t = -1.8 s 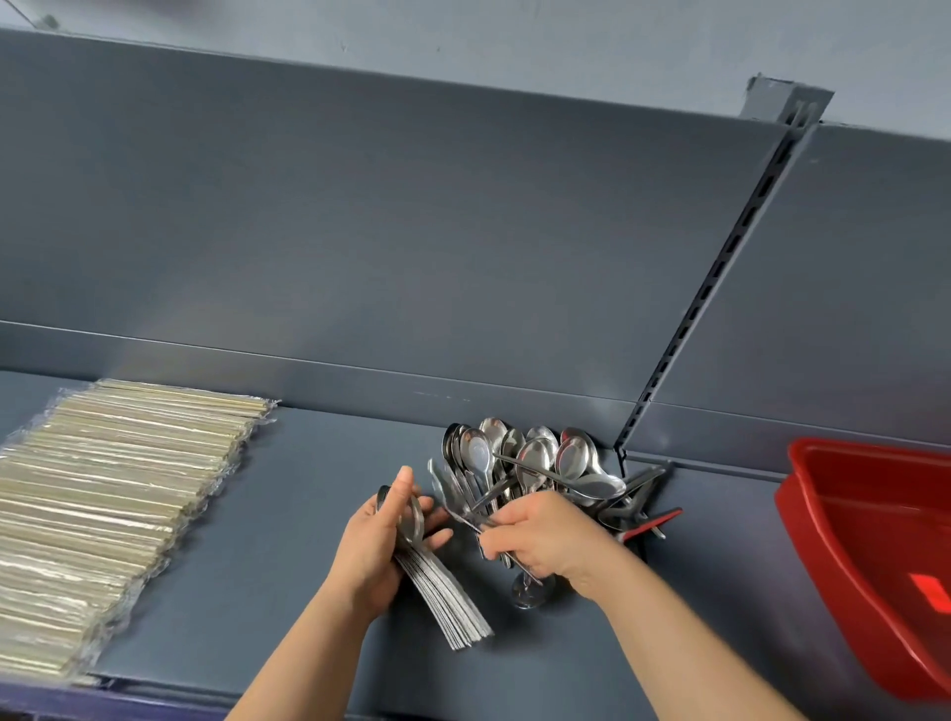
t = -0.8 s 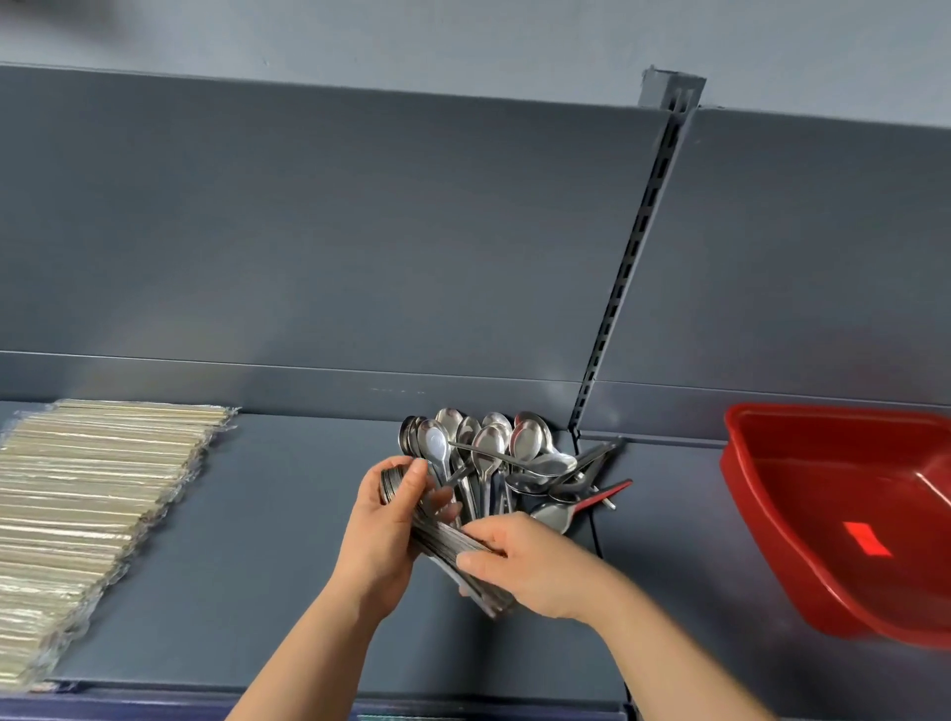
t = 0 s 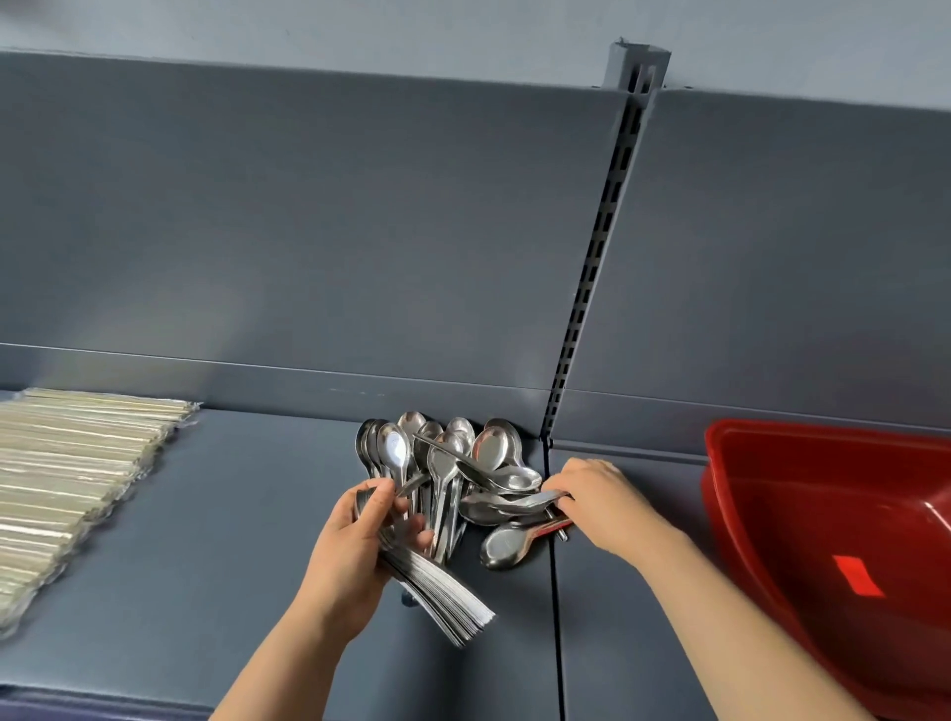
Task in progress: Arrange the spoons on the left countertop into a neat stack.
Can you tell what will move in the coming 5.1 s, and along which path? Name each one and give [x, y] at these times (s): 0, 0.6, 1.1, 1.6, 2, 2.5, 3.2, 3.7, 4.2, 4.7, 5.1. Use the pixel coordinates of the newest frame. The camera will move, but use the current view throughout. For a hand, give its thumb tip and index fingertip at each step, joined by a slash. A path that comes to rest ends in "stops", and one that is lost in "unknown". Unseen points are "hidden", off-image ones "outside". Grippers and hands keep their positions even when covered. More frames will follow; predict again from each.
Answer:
nested stack of steel spoons: [423, 577] [436, 575] [403, 579] [392, 596] [382, 597] [389, 615] [419, 586] [401, 566] [393, 557] [428, 583] [406, 577]
small bunch of steel spoons: [520, 505] [472, 527] [445, 532] [393, 557] [391, 579] hidden hidden hidden hidden hidden hidden
steel spoon: [526, 537] [526, 537] [526, 537] [526, 537] [526, 537] [527, 538] [423, 532] hidden hidden hidden hidden
steel spoon: [487, 471] [487, 471] [487, 471] [487, 471] [487, 471] [487, 471] [487, 471] [486, 475] [500, 496] [431, 546] [404, 541]
left hand: [392, 479]/[400, 484] [391, 472]/[411, 487] [380, 494]/[377, 484] [361, 486]/[380, 487] [361, 504]/[369, 493] [379, 509]/[384, 502] [406, 491]/[406, 489] [381, 472]/[386, 471] [407, 454]/[411, 461] [450, 516]/[451, 498] [412, 508]/[416, 481]
right hand: [566, 490]/[558, 511] [492, 555]/[501, 580] [456, 552]/[454, 588] [416, 556]/[391, 583] [394, 617]/[381, 560] [542, 534]/[530, 515] [442, 533]/[449, 559] [513, 470]/[527, 459] [533, 443]/[520, 439] [461, 467]/[457, 467] [470, 472]/[499, 479]

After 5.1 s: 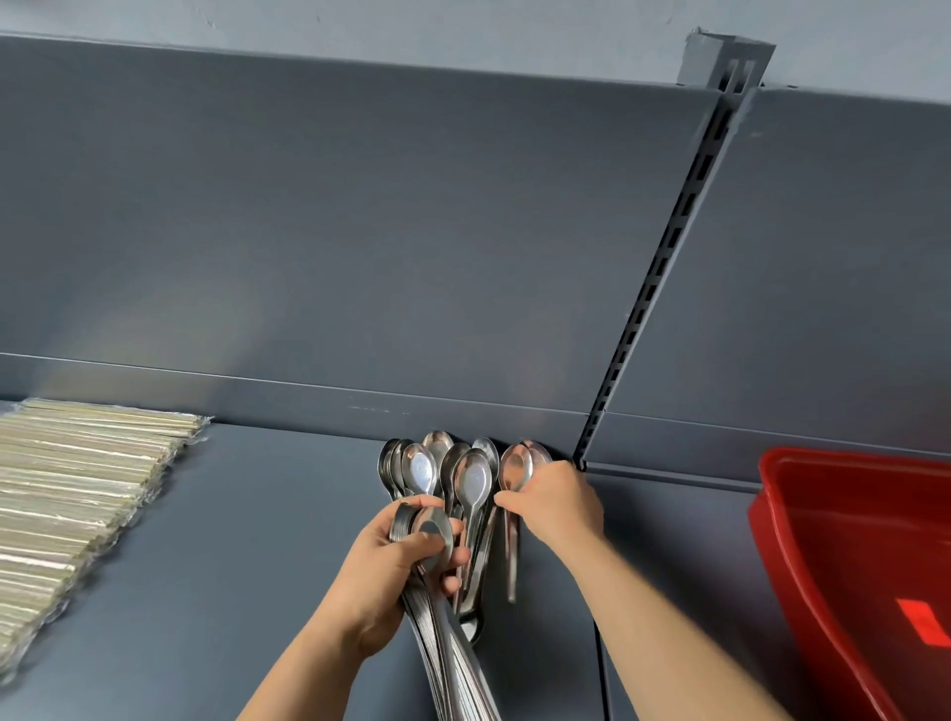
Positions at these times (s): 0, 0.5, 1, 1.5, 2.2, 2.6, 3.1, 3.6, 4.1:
nested stack of steel spoons: [438, 624] [435, 605] [435, 607] [452, 617] [390, 674] [375, 682] [407, 655] [380, 646] [398, 630]
few steel spoons: [520, 471] [560, 456] [548, 470] [467, 523] hidden hidden hidden hidden hidden
steel spoon: [473, 602] [473, 602] [473, 602] [473, 602] [462, 619] [454, 656] [366, 679] hidden hidden
left hand: [443, 545]/[447, 514] [439, 531]/[446, 504] [439, 528]/[447, 508] [452, 527]/[446, 512] [380, 562]/[382, 557] [365, 569]/[367, 564] [377, 536]/[395, 554] [364, 534]/[369, 546] [378, 513]/[390, 519]
right hand: [500, 499]/[532, 508] [571, 473]/[578, 479] [588, 486]/[560, 475] [489, 568]/[482, 548] [502, 573]/[476, 554] [507, 598]/[498, 612] [426, 629]/[410, 639] [487, 542]/[510, 561] [502, 549]/[500, 572]

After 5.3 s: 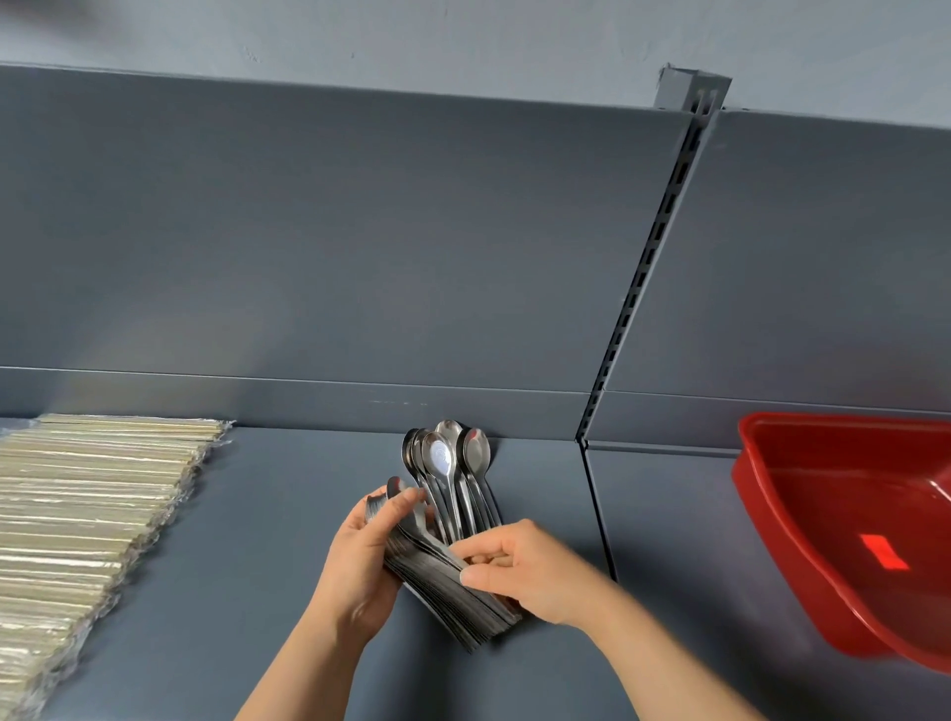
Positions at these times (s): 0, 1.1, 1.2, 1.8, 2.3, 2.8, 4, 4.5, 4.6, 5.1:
nested stack of steel spoons: [437, 577] [435, 581] [438, 580] [448, 577] [447, 583] [446, 578] [419, 558] [414, 593] [408, 597] [423, 581]
few steel spoons: [477, 471] [512, 460] [496, 453] [456, 523] [450, 537] [445, 544] hidden hidden hidden hidden
small bunch of steel spoons: [437, 476] [437, 476] [437, 476] [437, 476] [437, 476] [437, 476] [444, 490] [429, 522] [430, 526] [435, 530]
left hand: [421, 500]/[423, 494] [410, 488]/[412, 494] [416, 485]/[419, 493] [411, 486]/[418, 492] [418, 498]/[420, 496] [413, 491]/[418, 486] [390, 480]/[396, 466] [392, 537]/[396, 501] [381, 536]/[381, 501] [382, 502]/[394, 490]
right hand: [458, 572]/[439, 551] [530, 500]/[539, 513] [524, 504]/[540, 515] [502, 555]/[505, 586] [485, 560]/[465, 551] [492, 552]/[459, 543] [476, 521]/[484, 541] [474, 525]/[480, 553] [484, 526]/[484, 552] [484, 538]/[495, 563]

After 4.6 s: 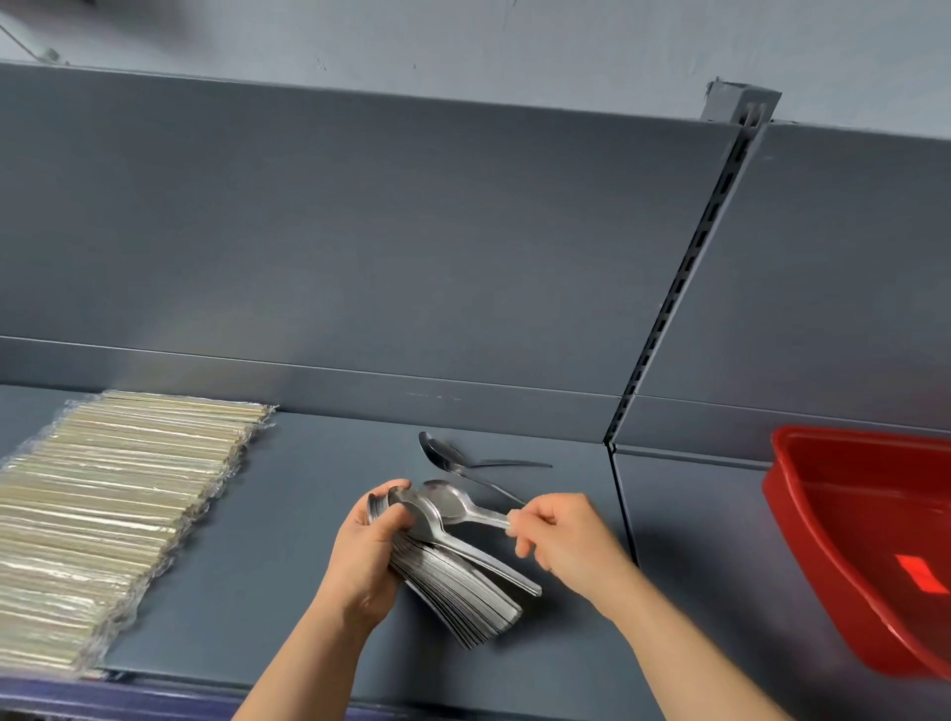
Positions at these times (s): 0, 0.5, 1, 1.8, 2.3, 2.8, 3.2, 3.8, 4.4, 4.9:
nested stack of steel spoons: [438, 580] [454, 565] [442, 568] [425, 550] [451, 567] [473, 624] [477, 632] [485, 625] [488, 621] [489, 617]
small bunch of steel spoons: [464, 513] [469, 517] [446, 531] hidden hidden hidden hidden hidden hidden hidden
pair of steel spoons: [464, 465] [464, 465] [464, 465] [449, 462] [454, 526] hidden hidden hidden hidden hidden
left hand: [415, 520]/[416, 488] [420, 487]/[429, 478] [420, 500]/[421, 483] [407, 473]/[403, 471] [458, 484]/[450, 460] [505, 528]/[496, 524] [493, 515]/[492, 528] [465, 521]/[473, 488] [450, 525]/[445, 517] [443, 521]/[436, 522]
right hand: [515, 517]/[514, 542] [515, 528]/[525, 552] [479, 552]/[444, 557] [482, 473]/[462, 474] [463, 544]/[450, 523] [479, 605]/[481, 589] [486, 607]/[481, 581] [489, 601]/[489, 583] [509, 591]/[499, 591] [522, 586]/[512, 592]

